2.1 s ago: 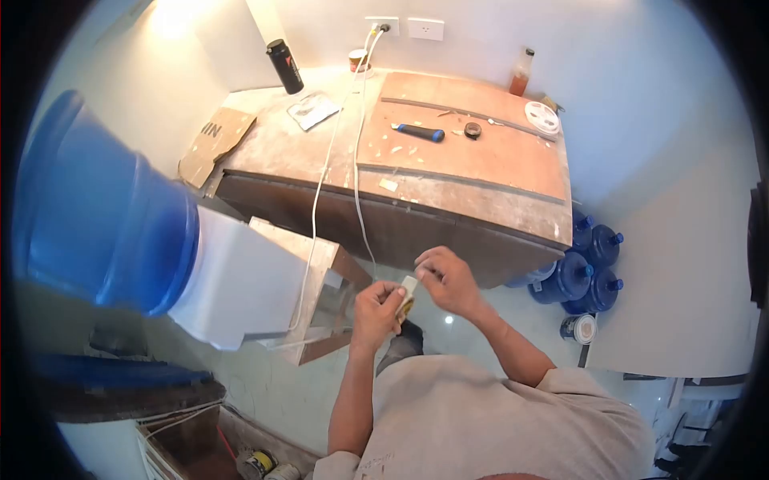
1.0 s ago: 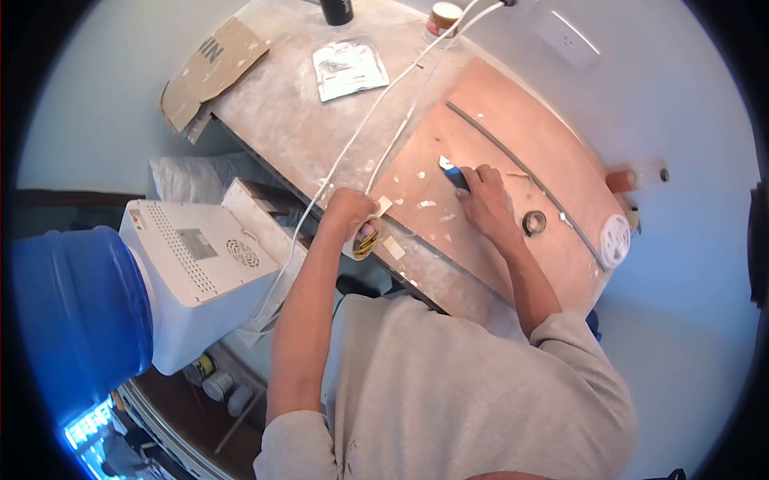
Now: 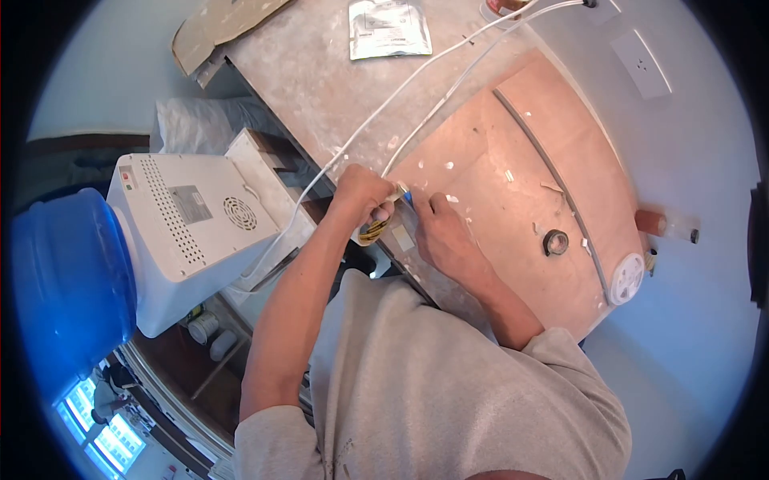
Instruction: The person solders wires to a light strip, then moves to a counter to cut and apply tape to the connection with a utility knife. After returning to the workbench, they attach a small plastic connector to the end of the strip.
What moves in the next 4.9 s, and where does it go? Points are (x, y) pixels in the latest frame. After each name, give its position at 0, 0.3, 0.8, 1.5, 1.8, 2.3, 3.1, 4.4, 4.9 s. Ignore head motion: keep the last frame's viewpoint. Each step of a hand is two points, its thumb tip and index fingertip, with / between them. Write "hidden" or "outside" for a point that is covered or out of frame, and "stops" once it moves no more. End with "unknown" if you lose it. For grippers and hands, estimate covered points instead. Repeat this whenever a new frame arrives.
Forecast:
roll of masking tape: (370, 229) (370, 229) (371, 229) (373, 229) (371, 230) (362, 228) (377, 157) hidden hidden
blue and black utility knife: (410, 199) (407, 199) (405, 198) (411, 201) (418, 211) (464, 195) hidden (186, 449) hidden
small piece of masking tape: hidden hidden hidden hidden hidden (384, 195) (440, 195) (185, 392) (153, 371)
left hand: (395, 184)/(390, 193) (393, 184)/(388, 193) (392, 184)/(390, 191) (391, 185)/(389, 192) (393, 183)/(392, 191) (381, 189)/(376, 200) (398, 188)/(414, 133) (186, 391)/(183, 391) (157, 375)/(154, 372)
right hand: (426, 221)/(417, 186) (425, 220)/(416, 185) (421, 223)/(416, 185) (423, 228)/(420, 191) (433, 237)/(426, 200) (467, 204)/(469, 178) (450, 201)/(445, 200) (184, 392)/(176, 385) (151, 372)/(150, 371)

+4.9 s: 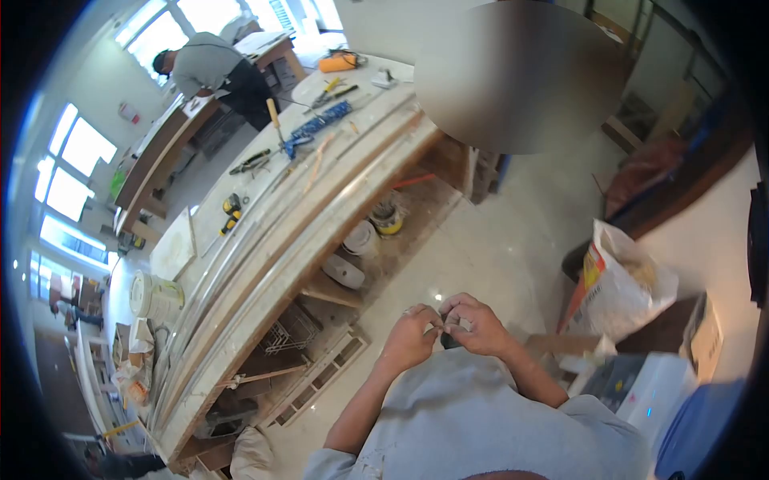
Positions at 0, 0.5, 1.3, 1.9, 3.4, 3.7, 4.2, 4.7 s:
small piece of masking tape: (449, 324) (424, 163) (317, 148) (314, 152) stops
LED light strip with soldered wires: (246, 270) (260, 211) (258, 199) (260, 199) (259, 196) stops
left hand: (437, 328)/(438, 319) (323, 166)/(314, 160) (312, 154)/(315, 155) stops
right hand: (451, 324)/(453, 320) (426, 163)/(427, 161) (324, 143)/(324, 146) (317, 143)/(319, 148) stops

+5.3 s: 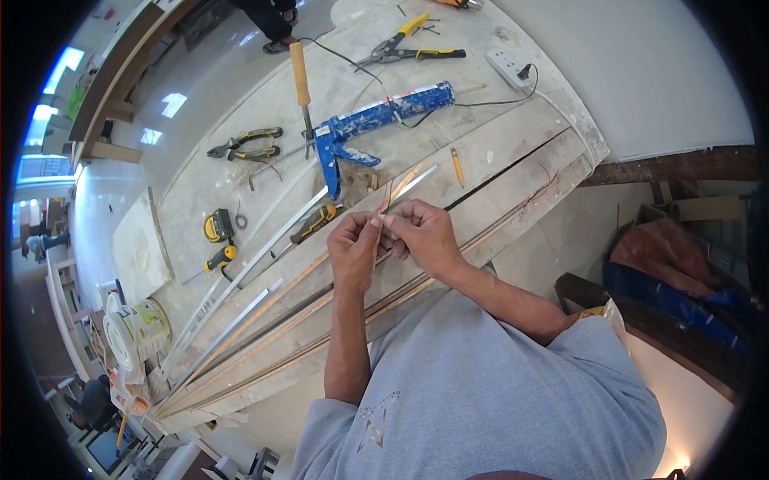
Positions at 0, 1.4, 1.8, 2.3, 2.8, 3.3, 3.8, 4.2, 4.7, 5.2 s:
small piece of masking tape: (382, 217) (382, 222) (384, 223) (384, 221) (386, 222) (385, 222) (388, 225) stops
left hand: (375, 214)/(379, 215) (377, 219)/(377, 219) (379, 219)/(376, 210) (380, 218)/(379, 217) (380, 218)/(380, 216) (380, 222)/(378, 219) (384, 223)/(383, 221) (391, 228)/(389, 228) (388, 232)/(388, 236) (385, 234)/(387, 236)
right hand: (388, 215)/(390, 220) (392, 220)/(386, 225) (390, 220)/(389, 228) (391, 220)/(391, 224) (392, 220)/(392, 221) (390, 218)/(392, 218) (392, 220)/(395, 221) (395, 222)/(397, 222) (397, 219)/(402, 219) (404, 230)/(390, 224)

